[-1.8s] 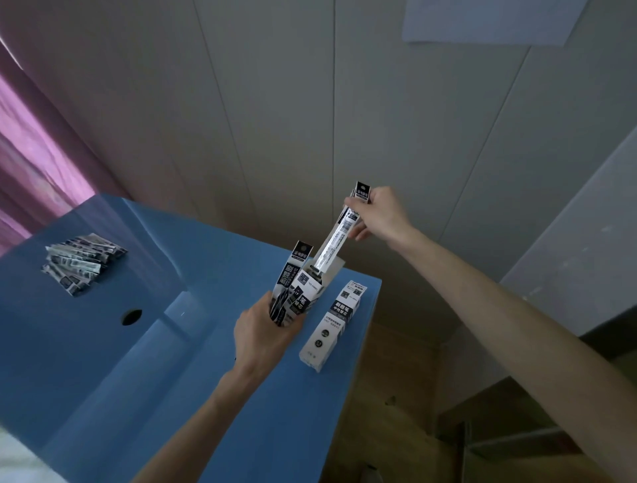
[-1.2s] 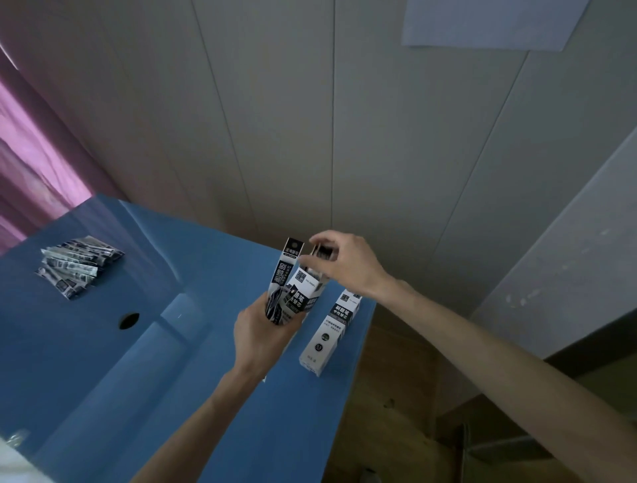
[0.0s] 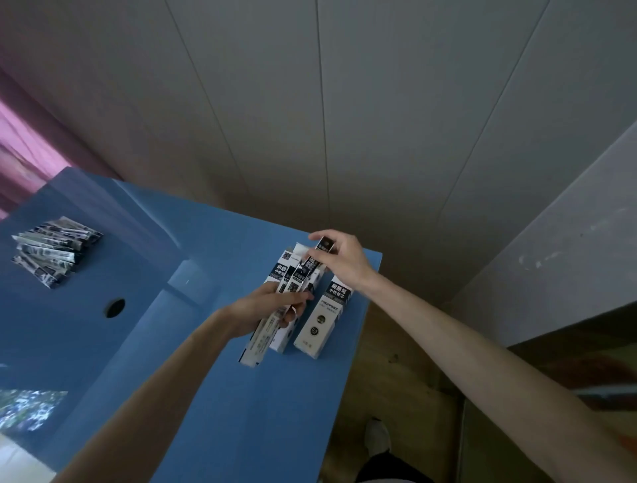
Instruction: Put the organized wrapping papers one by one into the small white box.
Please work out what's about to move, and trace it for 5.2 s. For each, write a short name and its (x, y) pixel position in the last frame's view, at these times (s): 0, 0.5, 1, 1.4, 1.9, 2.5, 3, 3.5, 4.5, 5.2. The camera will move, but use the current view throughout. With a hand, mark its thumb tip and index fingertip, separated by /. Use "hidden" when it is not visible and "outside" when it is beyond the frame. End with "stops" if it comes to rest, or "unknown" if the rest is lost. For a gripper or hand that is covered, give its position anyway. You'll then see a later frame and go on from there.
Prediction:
small white carton with black band: (324, 317) (324, 317) (324, 317) (324, 317) (324, 317) (324, 317) (324, 317) (324, 317) (337, 304) (328, 303)
small bunch of black-and-white wrappers: (294, 294) (297, 288) (299, 292) (302, 294) (314, 287) (326, 271) (325, 271) (343, 265) (410, 245) (405, 225)
pair of black-and-white wrappers: hidden hidden hidden hidden (283, 333) (286, 333) (284, 331) (309, 290) (331, 277) (295, 292)
left hand: (309, 297)/(308, 305) (311, 302)/(309, 295) (311, 299)/(303, 303) (316, 304)/(308, 308) (323, 301)/(315, 309) (325, 308)/(317, 312) (308, 282)/(316, 304) (329, 277)/(319, 295) (353, 294)/(327, 279) (326, 305)/(318, 281)
right hand: (309, 250)/(307, 239) (306, 279)/(304, 269) (312, 277)/(314, 261) (318, 281)/(320, 268) (326, 279)/(333, 261) (325, 266)/(329, 266) (330, 258)/(330, 263) (338, 254)/(341, 260) (422, 242)/(425, 249) (416, 212)/(415, 216)

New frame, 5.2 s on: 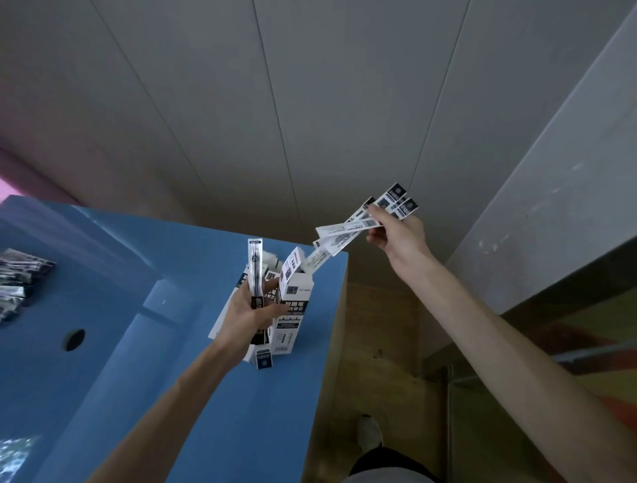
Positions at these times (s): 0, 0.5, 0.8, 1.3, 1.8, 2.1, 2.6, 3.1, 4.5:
small white carton with black band: (292, 309) (287, 320) (283, 325) (284, 329) (281, 343) (274, 342) (273, 321) (272, 313) (281, 323)
small bunch of black-and-white wrappers: (360, 223) (325, 226) (321, 223) (298, 218) (280, 238) (273, 239) (279, 243) hidden hidden
pair of black-and-white wrappers: (258, 302) (252, 307) (248, 310) (247, 311) (243, 321) (236, 322) (234, 309) (238, 303) (265, 290)
left hand: (290, 311)/(282, 288) (280, 311)/(271, 302) (273, 318)/(263, 303) (271, 316)/(265, 297) (268, 335)/(273, 310) (258, 326)/(268, 309) (264, 309)/(254, 290) (269, 303)/(261, 289) (277, 318)/(271, 299)
right hand: (369, 210)/(370, 213) (327, 208)/(326, 220) (324, 203)/(324, 217) (293, 190)/(303, 216) (276, 202)/(269, 203) (268, 219)/(264, 226) (268, 253)/(266, 243) (289, 243)/(286, 234) (276, 266)/(271, 241)

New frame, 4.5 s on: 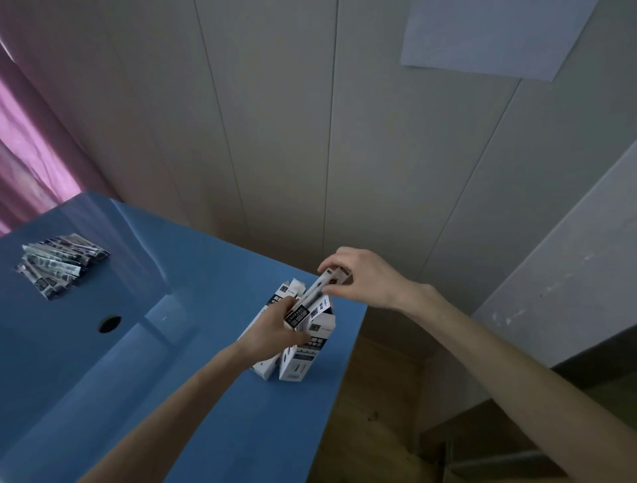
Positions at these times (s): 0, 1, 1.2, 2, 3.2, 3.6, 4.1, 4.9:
small white carton with black band: (309, 342) (311, 340) (314, 344) (320, 343) (311, 341) (309, 328) (316, 333) (320, 348)
pair of black-and-white wrappers: (304, 307) (324, 258) (312, 257) (320, 247) (311, 279) (312, 277) (314, 271) hidden
left hand: (307, 336)/(305, 317) (303, 330)/(308, 308) (306, 334)/(316, 308) (312, 328)/(320, 307) (308, 332)/(314, 304) (307, 327)/(312, 298) (309, 330)/(317, 304) (316, 307)/(325, 310)
right hand: (320, 287)/(318, 266) (330, 284)/(325, 288) (316, 278)/(313, 284) (316, 279)/(312, 275) (302, 298)/(307, 306) (302, 292)/(325, 310) (311, 264)/(305, 264) (332, 304)/(333, 292)

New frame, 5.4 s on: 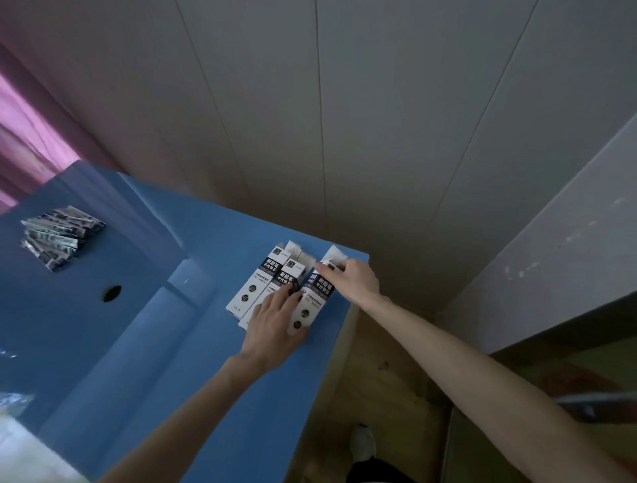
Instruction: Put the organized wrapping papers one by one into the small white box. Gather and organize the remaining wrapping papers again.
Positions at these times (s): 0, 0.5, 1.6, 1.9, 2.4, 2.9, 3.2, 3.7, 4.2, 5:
small white carton with black band: (315, 294) (299, 295) (296, 304) stops
stack of black-and-white wrappers: (44, 254) (44, 254) (44, 254) (44, 254) (44, 254) (40, 258) (18, 261) (28, 257) (28, 265) (10, 285)
left hand: (306, 325)/(299, 291) (295, 315)/(271, 283) outside outside outside outside/(1, 241) outside/(5, 233) outside/(23, 237) outside/(16, 250) outside/(5, 271)
right hand: (315, 261)/(336, 282) (308, 268)/(317, 277) (62, 361)/(88, 318) (33, 333)/(47, 292) (37, 266)/(45, 239) (22, 269)/(43, 248) (7, 275)/(32, 250) (9, 268)/(38, 252) (11, 275)/(40, 261) outside/(16, 282)

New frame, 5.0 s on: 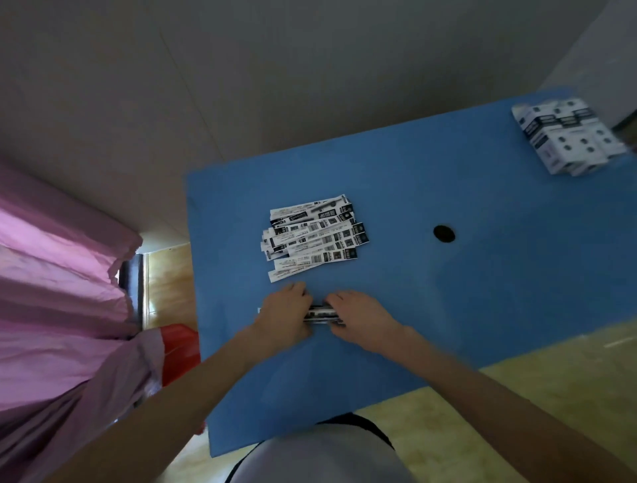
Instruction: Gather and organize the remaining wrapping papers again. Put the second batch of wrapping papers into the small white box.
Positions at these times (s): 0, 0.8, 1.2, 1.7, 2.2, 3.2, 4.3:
small white carton with black band: (595, 129) (595, 129) (595, 129) (595, 129) (595, 129) (595, 129) (587, 118)
stack of black-and-white wrappers: (318, 315) (350, 349) (514, 346) outside outside outside (559, 128)
small bunch of black-and-white wrappers: hidden hidden hidden hidden hidden outside (567, 65)
left hand: (309, 321)/(305, 306) (355, 373)/(335, 374) (557, 380)/(550, 392) outside outside outside (614, 114)/(595, 119)
right hand: (331, 318)/(330, 304) (375, 354)/(381, 339) (583, 337)/(578, 338) outside outside outside (572, 54)/(568, 60)

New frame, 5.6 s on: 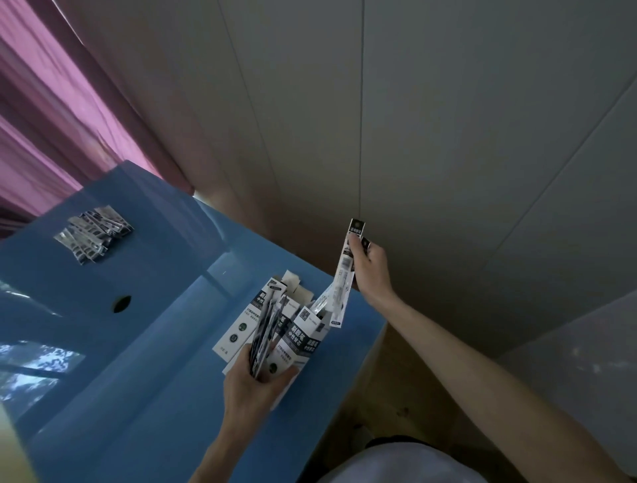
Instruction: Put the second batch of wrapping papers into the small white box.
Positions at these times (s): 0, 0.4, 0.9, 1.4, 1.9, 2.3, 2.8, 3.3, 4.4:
stack of black-and-white wrappers: (268, 331) (275, 336) (273, 336) (263, 328) (263, 326) (279, 319) (270, 345) (266, 348) (266, 339)
small bunch of black-and-white wrappers: (344, 271) (335, 273) (342, 270) (324, 293) hidden hidden hidden hidden hidden
left hand: (299, 373)/(273, 351) (300, 377)/(276, 354) (301, 378)/(276, 352) (295, 368)/(272, 341) (294, 361)/(272, 341) (293, 344)/(283, 345) (283, 347)/(288, 364) (275, 348)/(293, 358) (271, 341)/(282, 356)
right hand: (348, 237)/(349, 261) (340, 240)/(340, 260) (348, 240)/(343, 261) (318, 283)/(322, 296) (314, 295)/(317, 275) (327, 314)/(320, 302) (297, 290)/(297, 271) (292, 300)/(291, 290) (290, 305)/(291, 291)

